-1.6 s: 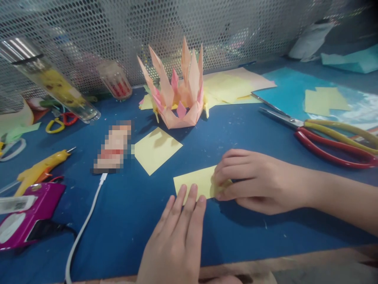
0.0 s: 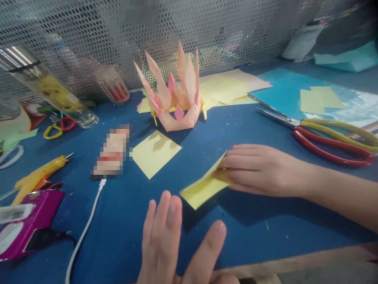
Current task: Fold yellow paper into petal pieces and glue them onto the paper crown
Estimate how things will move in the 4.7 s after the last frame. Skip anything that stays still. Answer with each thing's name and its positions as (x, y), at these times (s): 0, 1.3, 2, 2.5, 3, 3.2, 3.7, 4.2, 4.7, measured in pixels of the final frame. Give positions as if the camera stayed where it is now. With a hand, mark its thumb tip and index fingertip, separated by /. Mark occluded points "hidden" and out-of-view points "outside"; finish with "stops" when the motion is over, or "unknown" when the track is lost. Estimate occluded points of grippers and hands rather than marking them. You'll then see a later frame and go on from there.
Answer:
folded yellow paper: (207, 184) (205, 162) (205, 161) (206, 161) (208, 161) (210, 163) (212, 175) (202, 167) (212, 187)
left hand: (221, 253)/(220, 219) (239, 223)/(222, 186) (246, 217)/(223, 181) (245, 220)/(215, 179) (232, 219)/(211, 183) (227, 219)/(210, 183) (228, 222)/(227, 187) (227, 221)/(215, 181) (224, 217)/(208, 188)
right hand: (227, 180)/(222, 183) (217, 170)/(231, 176) (217, 164)/(239, 169) (223, 169)/(213, 179) (239, 161)/(231, 183) (243, 149)/(245, 168) (223, 171)/(206, 170) (236, 161)/(203, 161) (233, 175)/(223, 181)

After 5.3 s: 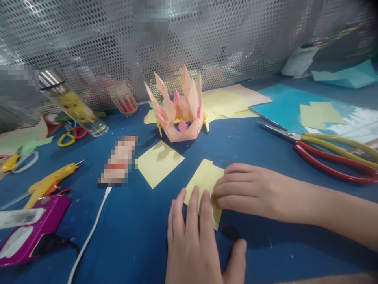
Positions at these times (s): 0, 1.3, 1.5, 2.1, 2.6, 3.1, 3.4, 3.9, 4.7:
folded yellow paper: (209, 189) (206, 187) (206, 187) (208, 189) (207, 191) (213, 191) (214, 192) (213, 209) (203, 194)
left hand: (227, 232)/(210, 194) (232, 233)/(213, 197) (235, 233)/(212, 198) (229, 246)/(212, 206) (228, 250)/(216, 206) (202, 250)/(202, 214) (202, 247)/(203, 202) (208, 243)/(214, 218) (192, 213)/(190, 194)
right hand: (230, 202)/(220, 209) (213, 182)/(214, 184) (213, 181)/(214, 184) (213, 181)/(215, 185) (211, 195)/(206, 186) (236, 162)/(212, 154) (217, 206)/(207, 192) (230, 206)/(221, 211) (218, 189)/(204, 173)

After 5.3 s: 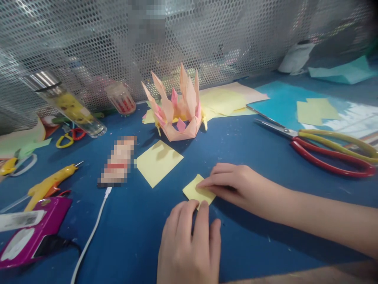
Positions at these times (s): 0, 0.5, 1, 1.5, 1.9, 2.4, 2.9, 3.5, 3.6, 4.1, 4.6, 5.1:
folded yellow paper: (199, 192) (200, 191) (202, 192) (199, 185) (204, 193) (205, 194) (200, 188) (203, 191) (201, 190) (203, 194) (207, 199) (203, 197)
left hand: (208, 220)/(207, 205) (218, 237)/(208, 206) (200, 235)/(203, 218) (208, 239)/(208, 204) (208, 241)/(206, 211) (212, 243)/(214, 215) (211, 242)/(207, 210) (212, 243)/(212, 211) (213, 246)/(211, 212) (216, 250)/(216, 218) (213, 249)/(220, 225) (213, 247)/(217, 220)
right hand: (210, 185)/(198, 191) (209, 186)/(200, 191) (212, 183)/(201, 191) (213, 187)/(209, 185) (221, 188)/(213, 198) (219, 199)/(217, 200) (206, 190)/(220, 190) (207, 197)/(218, 194) (205, 197)/(218, 193) (206, 194)/(220, 194) (228, 211)/(217, 219) (222, 204)/(211, 198)

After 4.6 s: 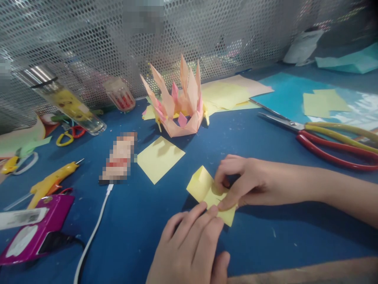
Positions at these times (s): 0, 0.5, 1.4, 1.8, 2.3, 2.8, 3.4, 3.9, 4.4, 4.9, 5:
folded yellow paper: (210, 195) (206, 193) (205, 189) (206, 188) (206, 187) (206, 186) (209, 188) (208, 187) (210, 187) (214, 197) (216, 199)
left hand: (217, 245)/(224, 221) (217, 242)/(221, 216) (216, 241)/(217, 211) (218, 240)/(219, 209) (221, 240)/(218, 208) (221, 236)/(220, 204) (221, 242)/(219, 211) (214, 236)/(207, 203) (213, 238)/(210, 204) (217, 237)/(211, 201) (218, 238)/(212, 200)
right hand: (232, 207)/(221, 214) (226, 200)/(215, 193) (214, 191)/(214, 190) (213, 189)/(217, 187) (212, 185)/(218, 188) (215, 192)/(199, 164) (218, 183)/(202, 155) (222, 190)/(204, 177) (227, 177)/(211, 184) (231, 211)/(215, 216) (233, 208)/(216, 212)

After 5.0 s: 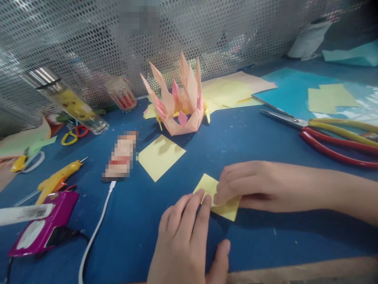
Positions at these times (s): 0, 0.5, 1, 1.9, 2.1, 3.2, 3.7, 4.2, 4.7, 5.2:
folded yellow paper: (215, 196) (214, 198) (211, 192) (210, 191) (210, 191) (210, 190) (206, 180) (205, 181) (202, 180) (202, 178)
left hand: (217, 235)/(211, 198) (215, 228)/(209, 189) (218, 235)/(231, 203) (217, 235)/(220, 204) (220, 239)/(220, 211) (216, 241)/(210, 201) (217, 238)/(207, 198) (210, 231)/(211, 202) (208, 229)/(212, 198) (211, 230)/(206, 190)
right hand: (231, 205)/(215, 209) (225, 202)/(216, 194) (220, 191)/(217, 183) (216, 185)/(214, 179) (216, 184)/(213, 179) (228, 188)/(228, 183) (222, 180)/(235, 177) (222, 172)/(215, 163) (219, 173)/(206, 162) (216, 177)/(222, 179)

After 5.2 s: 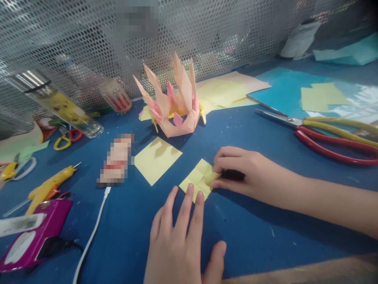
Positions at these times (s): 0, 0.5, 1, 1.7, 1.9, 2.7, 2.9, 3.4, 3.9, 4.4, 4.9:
folded yellow paper: (198, 181) (200, 182) (197, 185) (199, 185) (206, 185) (209, 185) (212, 185) (217, 188) (218, 190) (215, 189) (213, 190)
left hand: (209, 235)/(203, 193) (210, 235)/(202, 194) (212, 234)/(205, 194) (206, 235)/(202, 200) (214, 243)/(214, 208) (220, 248)/(225, 216) (223, 260)/(235, 227) (217, 221)/(221, 190) (216, 226)/(215, 194) (218, 225)/(213, 200) (216, 223)/(207, 191)
right hand: (213, 180)/(219, 181) (223, 191)/(218, 197) (219, 207)/(220, 206) (223, 202)/(214, 201) (225, 188)/(216, 189) (224, 189)/(221, 196) (224, 189)/(217, 197) (226, 185)/(217, 183) (225, 186)/(209, 186) (223, 184)/(210, 186) (226, 185)/(208, 191)

